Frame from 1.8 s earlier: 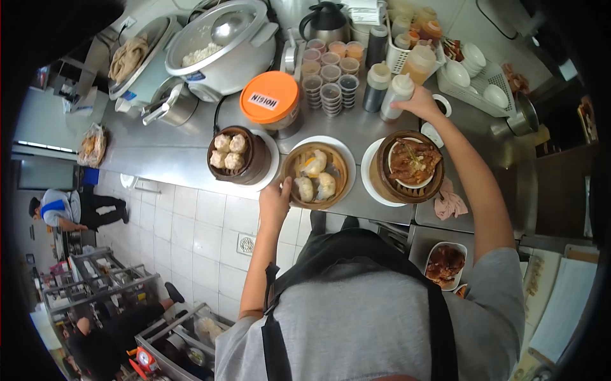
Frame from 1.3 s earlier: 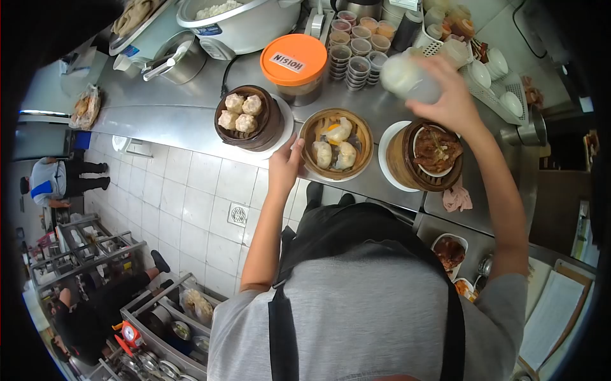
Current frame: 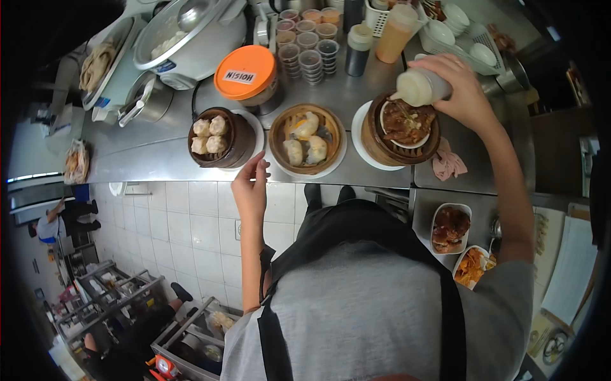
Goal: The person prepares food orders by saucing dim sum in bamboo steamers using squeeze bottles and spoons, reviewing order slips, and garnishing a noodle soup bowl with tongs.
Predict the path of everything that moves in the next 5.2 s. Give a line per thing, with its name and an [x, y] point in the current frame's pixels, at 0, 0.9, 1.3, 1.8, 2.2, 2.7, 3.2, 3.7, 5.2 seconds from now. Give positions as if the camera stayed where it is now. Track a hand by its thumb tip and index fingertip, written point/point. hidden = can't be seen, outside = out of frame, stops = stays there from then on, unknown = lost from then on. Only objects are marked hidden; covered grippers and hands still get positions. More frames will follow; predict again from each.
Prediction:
white squeeze bottle: [423, 87] [478, 125] [475, 139] [454, 147] [481, 163] [481, 163] [459, 141] [455, 122] [470, 82]
bamboo steamer of chicken feet: [405, 127] [405, 127] [404, 124] [400, 115] [402, 116] [410, 117] [373, 92] [341, 84] [455, 161]
left hand: [263, 162]/[262, 154] [360, 131]/[351, 122] [379, 124]/[370, 119] [376, 113]/[364, 108] [372, 114]/[371, 110] [381, 114]/[378, 112] [333, 95]/[331, 87] [292, 95]/[295, 88] [427, 172]/[416, 180]
right hand: [435, 95]/[416, 65] [472, 137]/[481, 111] [468, 140]/[479, 129] [446, 155]/[466, 136] [474, 162]/[492, 153] [474, 164]/[491, 153] [464, 156]/[469, 128] [446, 124]/[433, 109] [462, 90]/[484, 71]

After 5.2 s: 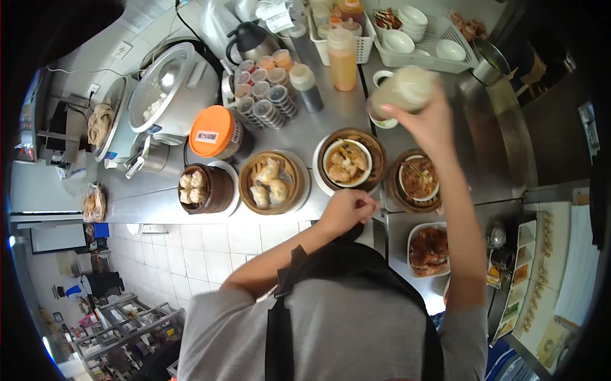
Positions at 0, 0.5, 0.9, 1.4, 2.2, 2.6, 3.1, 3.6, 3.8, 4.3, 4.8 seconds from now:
white squeeze bottle: [403, 92] [333, 80] [333, 80] [333, 80] [333, 80] [333, 80] [333, 80] [314, 69] [316, 61] stops
dark sauce squeeze bottle: [305, 88] [305, 88] [305, 84] [337, 94] [383, 179] [456, 195] [476, 202] [432, 111] [349, 84] [321, 90] [321, 90]
left hand: [377, 200]/[370, 208] [254, 175]/[257, 163] [248, 158]/[251, 147] [249, 158]/[253, 146] [247, 161]/[253, 154] [250, 159]/[253, 147] [336, 92]/[308, 62] [321, 72]/[301, 54] [318, 63]/[301, 46] [377, 67]/[374, 57] [457, 204]/[465, 193]
right hand: [387, 107]/[414, 74] [319, 95]/[342, 68] [289, 91]/[314, 79] [308, 101]/[348, 75] [383, 200]/[393, 167] [448, 209]/[467, 182] [471, 207]/[468, 181] [416, 123]/[438, 94] [334, 96]/[352, 72] [354, 122]/[365, 99] [510, 294]/[510, 294]

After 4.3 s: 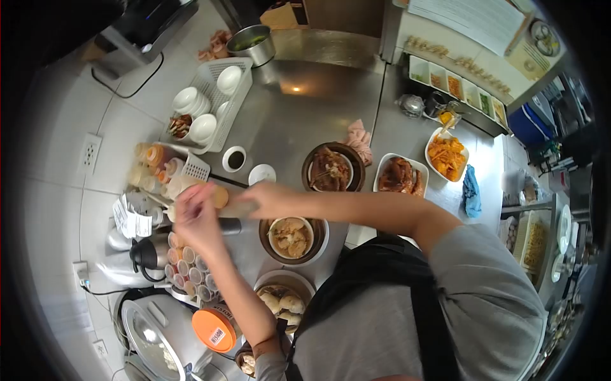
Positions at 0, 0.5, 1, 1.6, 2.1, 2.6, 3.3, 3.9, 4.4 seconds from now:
glass jar of dark sauce: [434, 105] [434, 105] [434, 103] [420, 116] [329, 177] [301, 206] [290, 233] [249, 277] [288, 241]
metal spoon: hidden hidden [446, 101] [445, 109] [375, 141] [344, 160] [302, 214] [295, 237] [316, 208]
left hand: [211, 188]/[200, 186] [366, 143]/[359, 129] [444, 110]/[431, 93] [433, 124]/[421, 98] [347, 183]/[319, 168] [320, 210]/[289, 202] [305, 242]/[271, 231] [263, 280]/[233, 278] [302, 252]/[270, 240]
right hand: [254, 222]/[237, 201] [469, 110]/[468, 109] [449, 98]/[446, 95] [462, 110]/[453, 105] [406, 132]/[394, 132] [370, 157]/[360, 155] [319, 196]/[310, 200] [312, 237]/[303, 237] [356, 196]/[343, 199]

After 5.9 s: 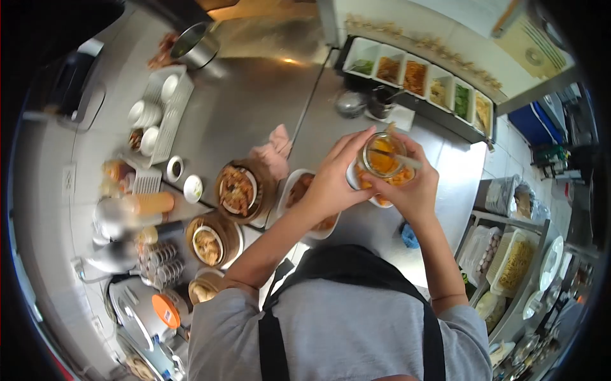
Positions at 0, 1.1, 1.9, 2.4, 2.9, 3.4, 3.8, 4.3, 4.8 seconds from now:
glass jar of yellow oil: [383, 157] [204, 213] [184, 241] [189, 259] [174, 281] [178, 281] [225, 245] [430, 130] [400, 118]
metal spoon: [399, 158] [208, 205] [208, 207] [188, 255] [183, 262] [183, 257] [224, 250] [440, 131] hidden
left hand: [377, 185]/[370, 132] [211, 225]/[184, 214] [191, 247]/[166, 244] [197, 269]/[173, 264] [182, 286]/[162, 285] [187, 287]/[166, 285] [243, 246]/[210, 233] [403, 244]/[412, 238] [414, 227]/[415, 222]
right hand: [371, 175]/[396, 135] [217, 192]/[216, 194] [218, 206]/[212, 203] [184, 246]/[187, 249] [187, 260]/[184, 258] [190, 252]/[188, 252] [220, 271]/[208, 232] [416, 134]/[435, 119] [416, 144]/[427, 128]

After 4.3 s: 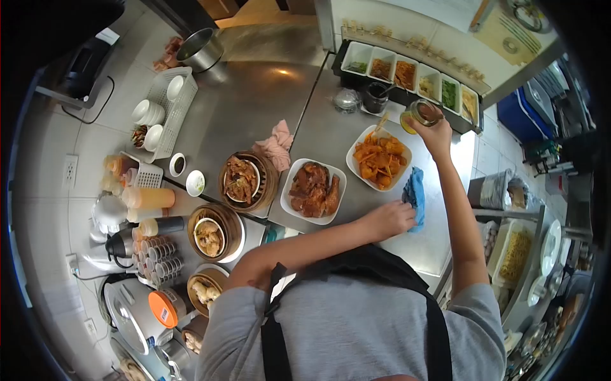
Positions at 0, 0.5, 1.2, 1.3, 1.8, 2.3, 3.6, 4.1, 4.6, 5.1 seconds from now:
bamboo steamer of chicken feet: [244, 181] [244, 181] [244, 181] [244, 181] [247, 174] [201, 223] [201, 233] stops
glass jar of yellow oil: [420, 116] [393, 111] stops
pink cloth: [276, 146] [276, 146] [276, 146] [276, 146] [276, 146] [276, 146] [276, 146] [269, 157] [245, 192] [253, 188]
left hand: [404, 224]/[412, 218] [413, 212]/[413, 208] [189, 253]/[183, 246] [184, 260]/[178, 252] [195, 249]/[190, 243] [191, 255]/[187, 247] [179, 262]/[183, 253] [186, 280]/[180, 271] [240, 271]/[242, 264] [241, 272]/[237, 264]
right hand: [408, 119]/[424, 107] [409, 134]/[418, 120] [355, 178]/[354, 170] [286, 173]/[287, 159] [262, 162]/[257, 147] [205, 209]/[195, 191] [205, 219]/[196, 205] [269, 146]/[265, 140] [250, 205]/[247, 206] [255, 183]/[250, 177]

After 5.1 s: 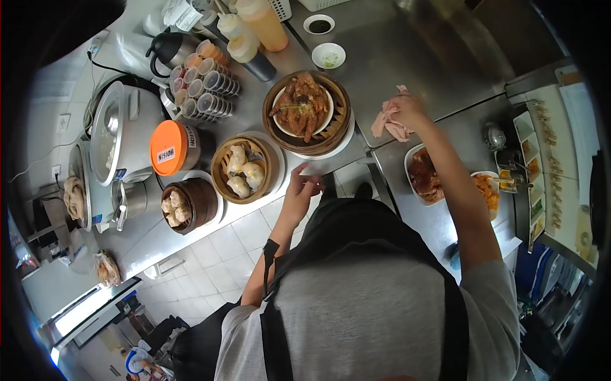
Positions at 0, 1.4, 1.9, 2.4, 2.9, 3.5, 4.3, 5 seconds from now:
pink cloth: [392, 118] [400, 120] [379, 131] [372, 174] [375, 107] [333, 189] [420, 143] [302, 177]
left hand: [312, 178]/[307, 165] [310, 154]/[290, 146] [321, 202]/[311, 189] [313, 187]/[295, 164] [305, 150]/[288, 139] [309, 165]/[312, 160] [403, 142]/[410, 134] [284, 163]/[277, 153]
right hand: [391, 114]/[389, 105] [412, 116]/[402, 108] [367, 156]/[367, 139] [376, 154]/[387, 143] [356, 97]/[349, 93] [327, 182]/[328, 170] [435, 213]/[440, 200] [438, 228]/[445, 212]

